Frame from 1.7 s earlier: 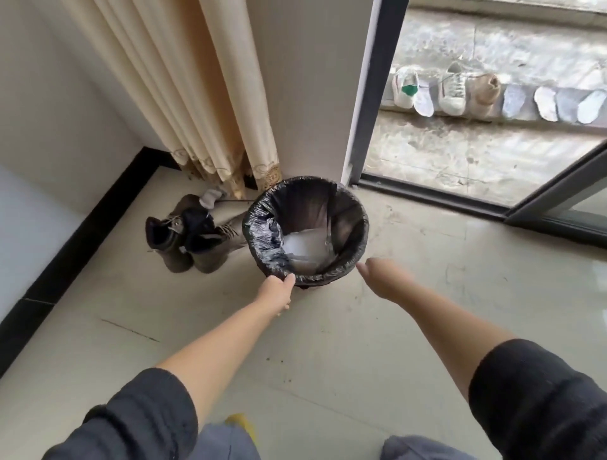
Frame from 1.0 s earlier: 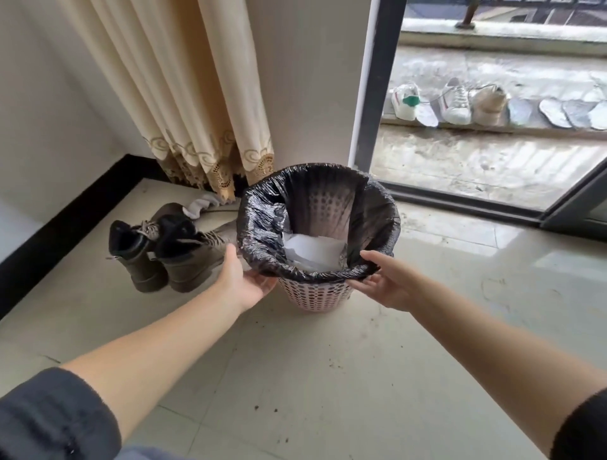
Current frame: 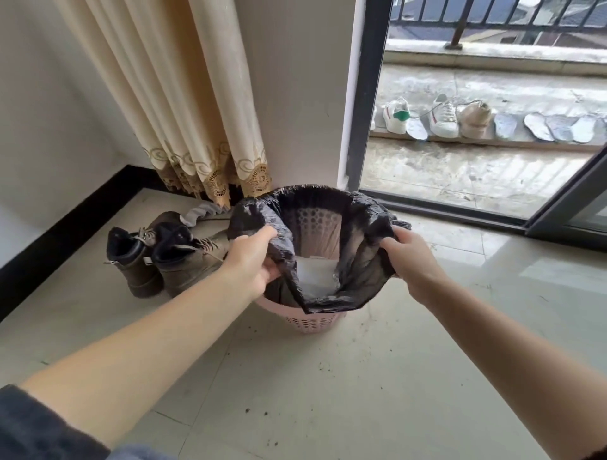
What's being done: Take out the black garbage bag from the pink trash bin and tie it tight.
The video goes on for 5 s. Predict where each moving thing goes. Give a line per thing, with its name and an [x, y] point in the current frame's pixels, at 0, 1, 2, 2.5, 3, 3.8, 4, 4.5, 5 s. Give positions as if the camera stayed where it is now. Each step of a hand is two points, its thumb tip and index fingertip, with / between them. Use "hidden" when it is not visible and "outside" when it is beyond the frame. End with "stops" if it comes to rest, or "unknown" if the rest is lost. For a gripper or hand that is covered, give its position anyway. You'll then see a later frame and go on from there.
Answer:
black garbage bag: [318, 248] [315, 254] [326, 266] [321, 277] [312, 267] [378, 156] [387, 232] [363, 304] [361, 302]
pink perforated trash bin: [313, 280] [313, 280] [313, 280] [313, 280] [314, 267] [269, 207] [288, 207] [294, 198] [294, 198]
left hand: [278, 233]/[283, 233] [272, 205]/[282, 191] [342, 207]/[330, 201] [328, 233]/[352, 240] [247, 248]/[231, 230] [275, 237]/[274, 233] [283, 230]/[283, 230] [317, 240]/[309, 254] [392, 265]/[383, 233]
right hand: [382, 244]/[365, 239] [365, 243]/[346, 244] [336, 257]/[332, 259] [343, 257]/[330, 214] [347, 247]/[330, 231] [422, 127]/[426, 94] [410, 188]/[404, 169] [385, 281]/[381, 271] [377, 264]/[363, 250]

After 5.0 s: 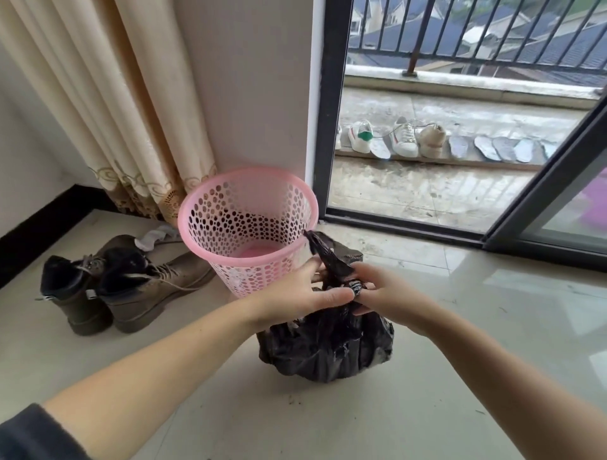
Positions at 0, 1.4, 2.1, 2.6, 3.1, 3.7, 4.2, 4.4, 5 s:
black garbage bag: [327, 332] [297, 333] [297, 344] [305, 327] [305, 339] [314, 360] [315, 357] [311, 359] [319, 368]
left hand: [357, 293]/[348, 257] [304, 188]/[314, 188] [339, 239]/[355, 209] [308, 233]/[313, 234] [343, 286]/[339, 263] [310, 260]/[332, 278] [268, 296]/[272, 299] [221, 313]/[229, 310] [296, 284]/[308, 285]
right hand: [343, 290]/[328, 276] [385, 193]/[363, 197] [306, 252]/[305, 269] [329, 249]/[330, 267] [332, 246]/[327, 259] [345, 276]/[320, 269] [353, 283]/[365, 306] [400, 328]/[408, 343] [374, 272]/[371, 289]

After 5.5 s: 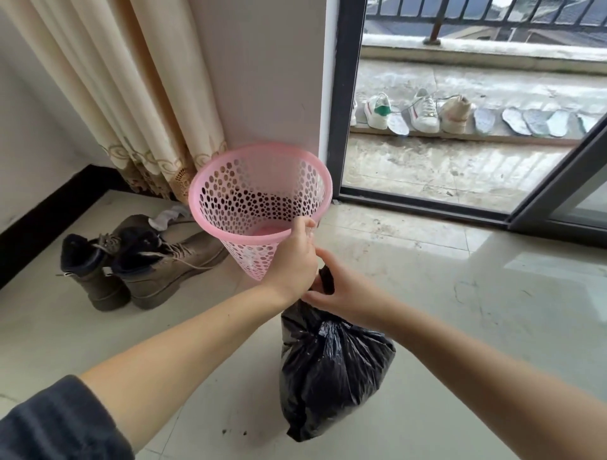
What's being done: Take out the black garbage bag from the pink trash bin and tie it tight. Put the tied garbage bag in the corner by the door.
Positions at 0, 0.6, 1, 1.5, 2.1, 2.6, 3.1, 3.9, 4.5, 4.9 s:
black garbage bag: [332, 365] [328, 356] [321, 349] [323, 350] [357, 347] [356, 344] outside hidden hidden hidden
left hand: [310, 227]/[318, 221] [336, 257]/[339, 262] [325, 237]/[317, 248] [338, 247]/[326, 245] [335, 271]/[338, 283] [348, 310]/[334, 316] [544, 108]/[479, 140] unknown
right hand: [303, 293]/[300, 248] [342, 263]/[333, 267] [362, 243]/[352, 243] [351, 250]/[343, 247] [356, 285]/[366, 293] [369, 312]/[377, 315] outside unknown

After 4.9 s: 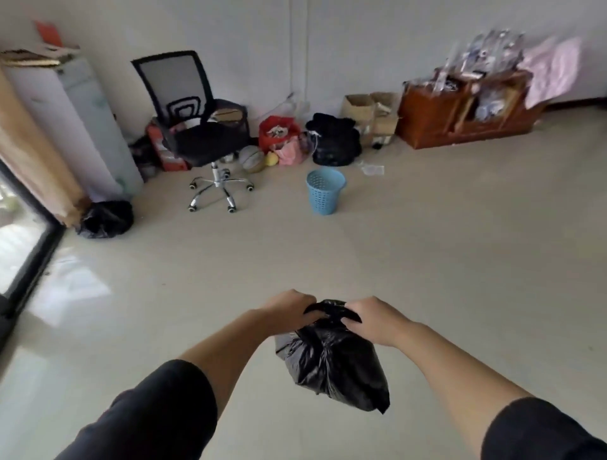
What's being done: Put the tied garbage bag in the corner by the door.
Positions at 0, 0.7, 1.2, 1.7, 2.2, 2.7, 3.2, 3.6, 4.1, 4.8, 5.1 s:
black garbage bag: [334, 360] [459, 265] [560, 230] [579, 182] [592, 144] outside outside outside outside outside outside
left hand: [324, 310]/[309, 312] [472, 240]/[461, 239] [562, 207]/[550, 205] [587, 165]/[578, 166] [601, 132]/[594, 132] outside outside outside outside outside outside
right hand: [341, 318]/[346, 322] [494, 254]/[502, 256] [581, 216]/[588, 219] [605, 172]/outside outside outside outside outside outside outside outside

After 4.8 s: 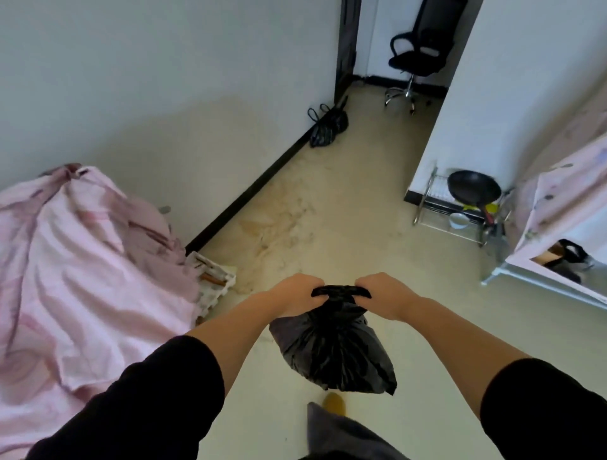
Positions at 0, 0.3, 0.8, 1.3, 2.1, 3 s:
black garbage bag: [335, 346] [336, 240] [320, 147] [329, 110] [323, 72] [318, 108]
left hand: [328, 294]/[316, 299] [325, 211]/[317, 217] [320, 125]/[314, 130] [329, 92]/[323, 99] [324, 63]/[320, 69] [302, 94]/[303, 97]
right hand: [354, 296]/[366, 302] [344, 212]/[353, 213] [335, 129]/[340, 129] [335, 93]/[341, 98] [329, 63]/[334, 66] [317, 102]/[319, 107]

